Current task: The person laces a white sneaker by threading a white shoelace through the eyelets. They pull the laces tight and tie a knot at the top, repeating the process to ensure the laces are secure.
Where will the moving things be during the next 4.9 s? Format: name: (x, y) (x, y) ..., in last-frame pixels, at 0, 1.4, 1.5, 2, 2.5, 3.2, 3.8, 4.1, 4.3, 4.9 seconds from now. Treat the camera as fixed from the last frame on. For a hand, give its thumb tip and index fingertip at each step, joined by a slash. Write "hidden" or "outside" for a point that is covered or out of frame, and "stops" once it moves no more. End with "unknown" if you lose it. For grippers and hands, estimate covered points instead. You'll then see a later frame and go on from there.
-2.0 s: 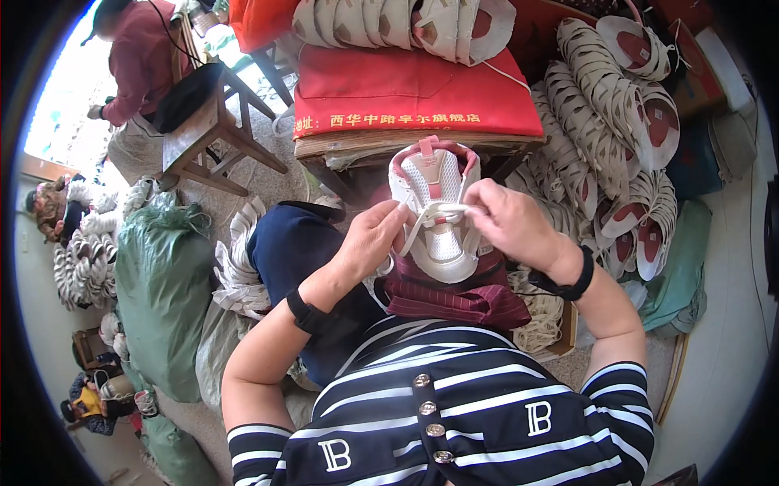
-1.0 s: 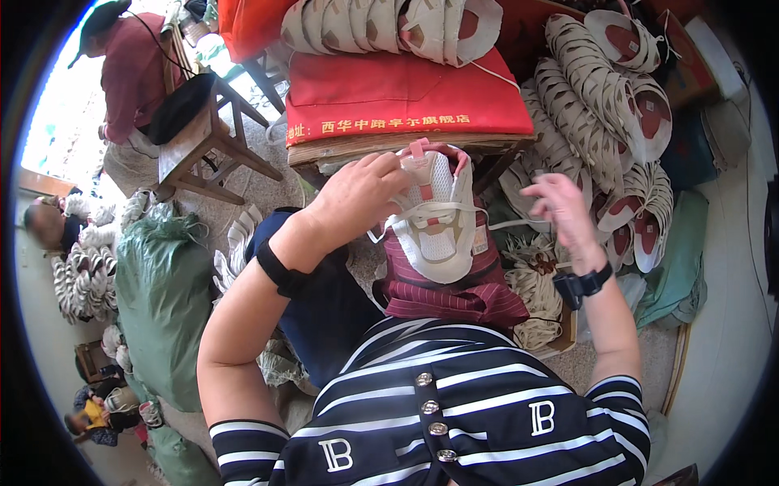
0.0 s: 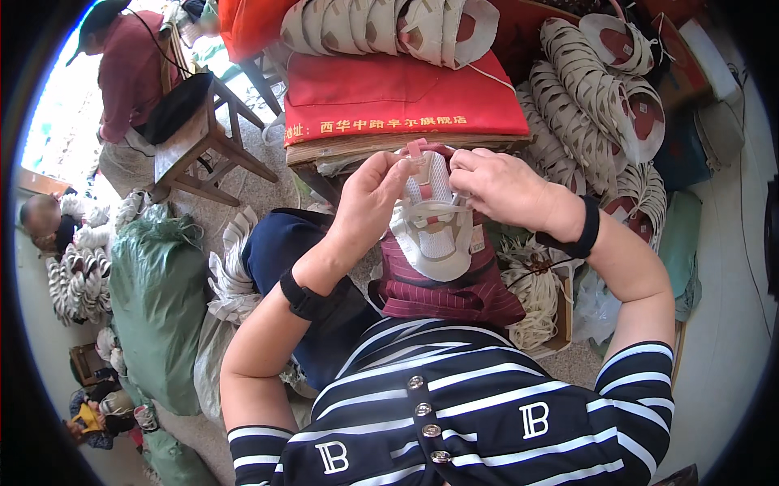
white shoelace: (431, 210) (428, 207) (428, 207) (429, 208) (429, 207) (398, 214) (398, 206) (414, 204) (428, 200) (431, 201)
left hand: (406, 161)/(414, 170) (408, 188)/(423, 194) (405, 189)/(421, 195) (404, 188)/(422, 197) (407, 190)/(414, 194) (365, 174)/(376, 151) (373, 185)/(381, 178) (402, 207)/(397, 201) (416, 201)/(412, 197) (415, 197)/(412, 191)
right hand: (472, 201)/(465, 187) (446, 181)/(443, 176) (445, 179)/(443, 174) (450, 190)/(450, 183) (439, 189)/(441, 182) (413, 191)/(402, 170) (415, 185)/(402, 180) (374, 159)/(368, 159) (388, 146)/(385, 139) (448, 199)/(452, 186)

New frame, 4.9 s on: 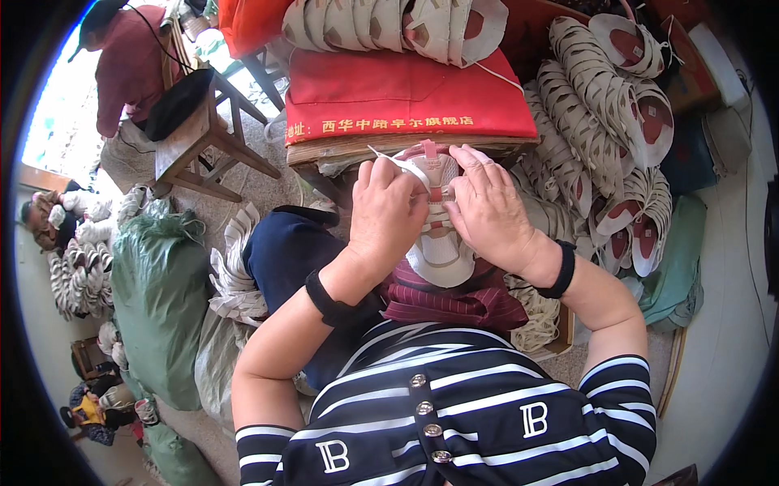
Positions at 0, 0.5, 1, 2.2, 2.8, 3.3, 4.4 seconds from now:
left hand: (419, 199)/(416, 193) (395, 221)/(389, 209) (393, 211)/(384, 202) (236, 184)/(237, 179) (223, 207)/(229, 209) (225, 213)/(228, 212) (367, 175)/(375, 174)
right hand: (453, 201)/(457, 188) (484, 154)/(482, 157) (640, 104)/(650, 116) (457, 195)/(462, 189) (470, 192)/(470, 190) (531, 167)/(528, 168) (478, 185)/(476, 184)

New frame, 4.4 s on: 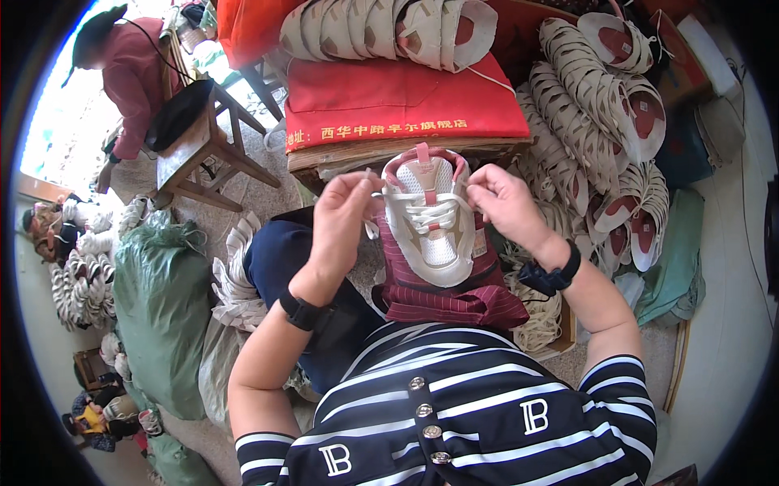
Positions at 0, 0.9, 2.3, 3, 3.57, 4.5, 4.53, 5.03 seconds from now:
white shoelace: (430, 204) (429, 210) (433, 207) (441, 204) (450, 203) stops
left hand: (366, 180)/(374, 179) (396, 208)/(391, 200) (410, 196)/(408, 198) (428, 185)/(432, 194) (445, 179)/(450, 195) (441, 186)/(443, 201) (441, 188)/(444, 203) (438, 188)/(453, 202)
right hand: (475, 186)/(473, 185) (456, 203)/(455, 197) (473, 201)/(465, 184) (473, 204)/(467, 188) (468, 197)/(469, 164) (465, 194)/(471, 194) (466, 194)/(471, 194) (475, 189)/(470, 174)

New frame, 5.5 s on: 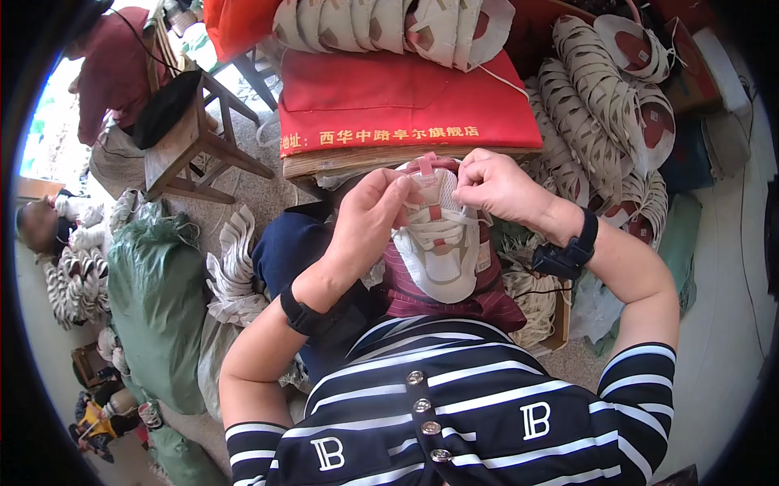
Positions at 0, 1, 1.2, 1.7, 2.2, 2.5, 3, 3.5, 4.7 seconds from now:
white shoelace: (437, 220) (408, 222) (424, 220) (434, 215) stops
left hand: (405, 176)/(414, 188) (393, 154)/(410, 140) (344, 165)/(361, 149) (332, 183)/(344, 175) (385, 210)/(389, 183) (389, 216)/(394, 184) (397, 202)/(403, 176) (395, 203)/(395, 184) (386, 213)/(398, 205)
right hand: (456, 195)/(464, 197) (406, 190)/(400, 193) (450, 154)/(433, 172) (500, 174)/(494, 188) (477, 196)/(487, 205) (473, 202)/(481, 213) (466, 202)/(473, 204) (483, 203)/(474, 187) (480, 202)/(472, 188)

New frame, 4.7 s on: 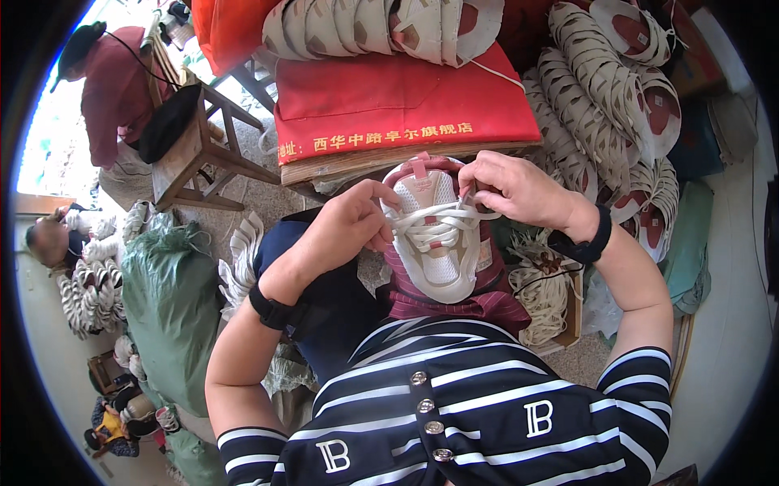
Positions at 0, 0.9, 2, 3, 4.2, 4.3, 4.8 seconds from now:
white shoelace: (435, 217) (433, 220) (462, 218) (487, 229) (493, 221) (492, 220) (478, 224)
left hand: (383, 215)/(395, 207) (384, 217)/(391, 197) (442, 200)/(451, 183) (460, 237)/(478, 210) (460, 242)/(474, 213) (461, 241)/(473, 211) (457, 237)/(468, 214)
right hand: (478, 199)/(469, 186) (475, 205)/(467, 172) (478, 202)/(476, 187) (485, 200)/(479, 196) (496, 208)/(494, 197) (496, 206)/(495, 195) (481, 194)/(477, 199)

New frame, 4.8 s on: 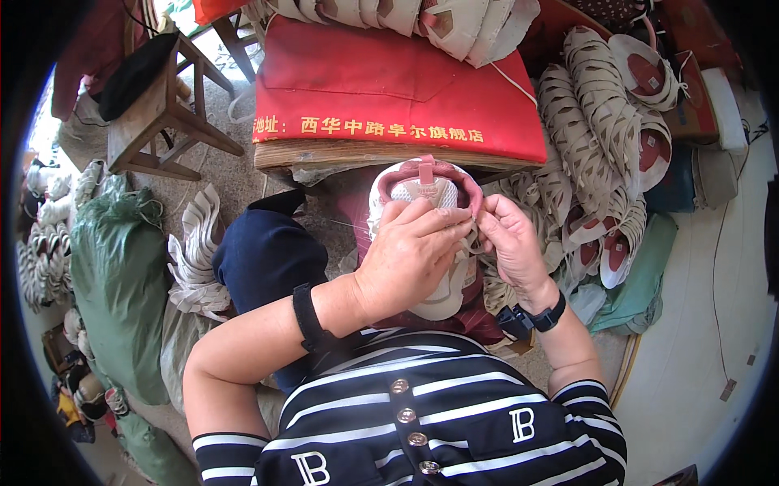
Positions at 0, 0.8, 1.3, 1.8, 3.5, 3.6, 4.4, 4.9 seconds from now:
white shoelace: (471, 239) (470, 231) (463, 221) (472, 231) (472, 232) (472, 231) (428, 227) (426, 230)
left hand: (451, 252)/(466, 230) (452, 244)/(466, 228) (456, 265)/(481, 250) (451, 245)/(472, 222) (457, 259)/(470, 245) (457, 259)/(470, 245) (294, 205)/(301, 193) (288, 236)/(278, 207)
right hand: (479, 209)/(473, 213) (483, 215)/(483, 203) (471, 212)/(465, 206) (478, 216)/(475, 200) (482, 222)/(481, 213) (480, 220)/(480, 211) (488, 202)/(485, 190) (481, 216)/(474, 190)

